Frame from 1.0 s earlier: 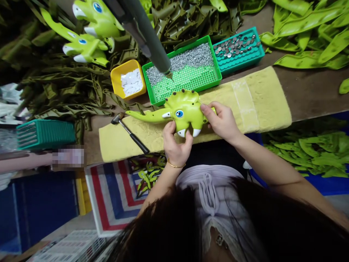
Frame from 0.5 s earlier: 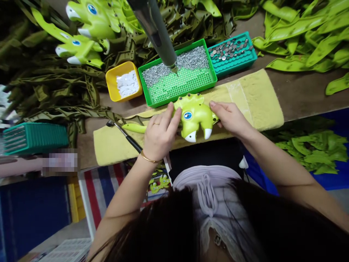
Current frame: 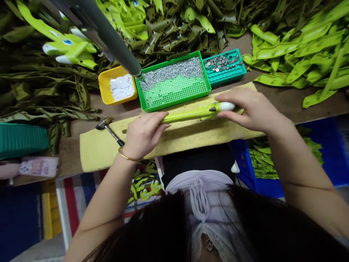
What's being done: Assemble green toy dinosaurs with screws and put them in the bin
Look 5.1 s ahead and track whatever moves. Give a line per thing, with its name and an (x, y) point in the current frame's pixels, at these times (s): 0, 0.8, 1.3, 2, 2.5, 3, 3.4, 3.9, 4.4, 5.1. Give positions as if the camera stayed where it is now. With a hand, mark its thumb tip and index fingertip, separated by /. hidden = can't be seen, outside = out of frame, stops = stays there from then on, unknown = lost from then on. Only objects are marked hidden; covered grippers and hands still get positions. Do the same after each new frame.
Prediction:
green toy dinosaur head with long horn: (199, 112) (213, 100) (198, 113) (199, 118) (196, 115) (195, 112) (191, 108) (192, 102) (184, 111) (186, 114)
long olive openwork plastic frame: hidden hidden hidden (341, 35) (304, 88) (307, 67) (305, 36) (285, 21) (252, 36) (263, 27)
left hand: (171, 124)/(171, 115) (176, 117)/(182, 106) (173, 127)/(180, 111) (204, 123)/(208, 102) (208, 124)/(201, 107) (205, 122)/(197, 102) (204, 116)/(195, 96) (205, 112)/(196, 92) (191, 118)/(189, 108) (208, 107)/(203, 95)
right hand: (213, 120)/(208, 104) (181, 119)/(179, 115) outside (281, 79)/(281, 71) (223, 110)/(215, 104) (221, 102)/(214, 100) (204, 101)/(203, 100) (204, 96)/(200, 104) (202, 13)/outside (214, 100)/(221, 81)

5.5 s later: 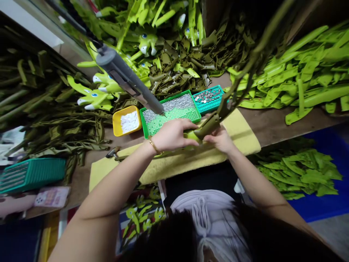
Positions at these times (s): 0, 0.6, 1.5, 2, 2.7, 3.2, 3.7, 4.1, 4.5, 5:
green toy dinosaur head with long horn: (185, 137) (188, 148) (191, 146) (190, 157) (185, 157) (181, 151) (184, 145) (175, 143) (169, 148) (167, 152)
long olive openwork plastic frame: (245, 76) (237, 68) (225, 85) (233, 104) (228, 109) (230, 105) (229, 105) (222, 120) (214, 124) (213, 127)
short olive handle cover: (207, 127) (206, 123) (203, 129) (212, 133) (208, 132) (213, 128) (210, 129) (202, 132) (194, 137) (194, 142)
curved lime green cover piece: hidden hidden hidden hidden hidden hidden hidden (311, 77) (257, 95) (233, 122)
left hand: (199, 144)/(198, 130) (213, 131)/(202, 126) (222, 117)/(211, 113) (221, 134)/(215, 116) (215, 134)/(214, 112) (214, 135)/(213, 112) (217, 135)/(212, 123) (212, 139)/(208, 132) (205, 142)/(202, 136) (205, 144)/(204, 140)
right hand: (200, 135)/(200, 118) (192, 137)/(193, 135) (222, 123)/(215, 121) (240, 106)/(225, 107) (231, 112)/(227, 107) (226, 118)/(221, 114) (224, 126)/(226, 124) (313, 68)/(314, 70) (263, 100)/(261, 88) (235, 118)/(227, 118)

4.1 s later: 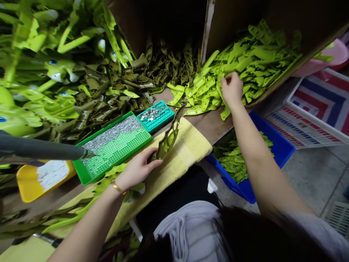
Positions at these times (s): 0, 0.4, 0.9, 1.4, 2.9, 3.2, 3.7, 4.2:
green toy dinosaur head with long horn: (121, 182) (115, 190) (117, 195) (116, 196) (137, 203) (141, 203) (113, 194) (90, 204)
long olive openwork plastic frame: (171, 136) (166, 142) (165, 146) (168, 133) (184, 136) (183, 134) (178, 136) (149, 157)
short olive handle cover: (154, 155) (148, 163) (149, 168) (146, 176) (157, 182) (157, 181) (152, 170) (134, 179)
curved lime green cover piece: (224, 86) (189, 108) (177, 136) (161, 159) (177, 158) (176, 151) (164, 160) (148, 167)
gray electric screwdriver: (38, 148) (38, 148) (38, 148) (38, 148) (38, 148) (38, 148) (38, 148) (9, 141)
left hand: (165, 160)/(162, 152) (159, 164)/(159, 158) (161, 166)/(162, 161) (161, 160)/(159, 162) (175, 165)/(165, 164) (173, 167)/(164, 167) (162, 171)/(155, 162) (138, 183)/(137, 172)
right hand: (221, 80)/(224, 81) (196, 111)/(190, 102) (176, 133)/(173, 134) (157, 164)/(156, 158) (183, 143)/(188, 154) (159, 172)/(168, 178) (140, 159)/(154, 167) (20, 150)/(40, 134)

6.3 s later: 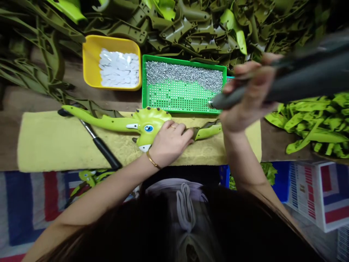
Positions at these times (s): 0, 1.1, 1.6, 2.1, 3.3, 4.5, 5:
long olive openwork plastic frame: (210, 124) (209, 127) (208, 126) (217, 121) hidden (213, 119) hidden
short olive handle cover: (193, 133) (191, 136) (191, 134) (188, 137) (190, 136) (178, 137) (174, 140)
curved lime green cover piece: (209, 132) (203, 136) (201, 134) (214, 128) (203, 137) (210, 128) (200, 135)
gray electric screwdriver: (286, 79) (284, 145) (245, 157) (186, 59) hidden (175, 57) hidden
left hand: (193, 140)/(191, 132) (187, 139)/(189, 130) (187, 139)/(187, 130) (185, 143)/(185, 132) (187, 141)/(186, 131) (141, 143)/(136, 141) (144, 143)/(137, 141)
right hand: (264, 77)/(255, 68) (258, 137)/(262, 107) (214, 153)/(227, 125) (164, 77)/(177, 62) (230, 135)/(239, 106) (169, 80)/(178, 56) unknown

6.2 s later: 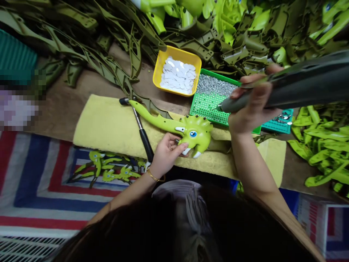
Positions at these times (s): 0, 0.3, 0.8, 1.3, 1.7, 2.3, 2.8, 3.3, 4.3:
long olive openwork plastic frame: (261, 140) (259, 140) (258, 139) (256, 139) (254, 139) hidden hidden hidden (250, 145)
curved lime green cover piece: (232, 150) (232, 150) hidden hidden hidden hidden hidden (252, 148) (242, 151)
gray electric screwdriver: (292, 86) (288, 121) (275, 123) (276, 81) (272, 81) (269, 104) (266, 131) (268, 79) hidden
left hand: (189, 144)/(179, 140) (189, 143)/(179, 140) (189, 143)/(179, 140) (190, 144)/(180, 140) (189, 144)/(180, 140) (192, 156)/(181, 140) (194, 156)/(182, 139) (193, 152)/(185, 141) (196, 154)/(188, 146)
right hand: (264, 84)/(270, 69) (295, 122)/(287, 96) (240, 131)/(243, 107) (251, 79)/(255, 66) (245, 82)/(249, 71) unknown

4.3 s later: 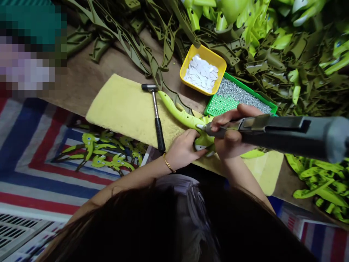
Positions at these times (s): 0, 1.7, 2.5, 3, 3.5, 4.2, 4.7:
green toy dinosaur head with long horn: (203, 135) (208, 146) (219, 146) (214, 150) (219, 154) (214, 157) (63, 162)
long olive openwork plastic frame: (261, 149) (263, 159) (271, 160) (263, 164) (269, 169) (258, 174) (153, 58)
short olive handle cover: hidden hidden hidden hidden hidden (242, 170) (113, 126)
curved lime green cover piece: (252, 154) (259, 165) (271, 165) (263, 170) (268, 176) (189, 120) (143, 87)
gray electric screwdriver: hidden (274, 131) (281, 87) (260, 81) (270, 84) outside (323, 97)
left hand: (206, 151)/(199, 142) (200, 126)/(187, 122) (193, 117)/(182, 114) (196, 120)/(185, 120) (192, 121)/(183, 118) (202, 158)/(204, 141) (57, 187)/(33, 171)

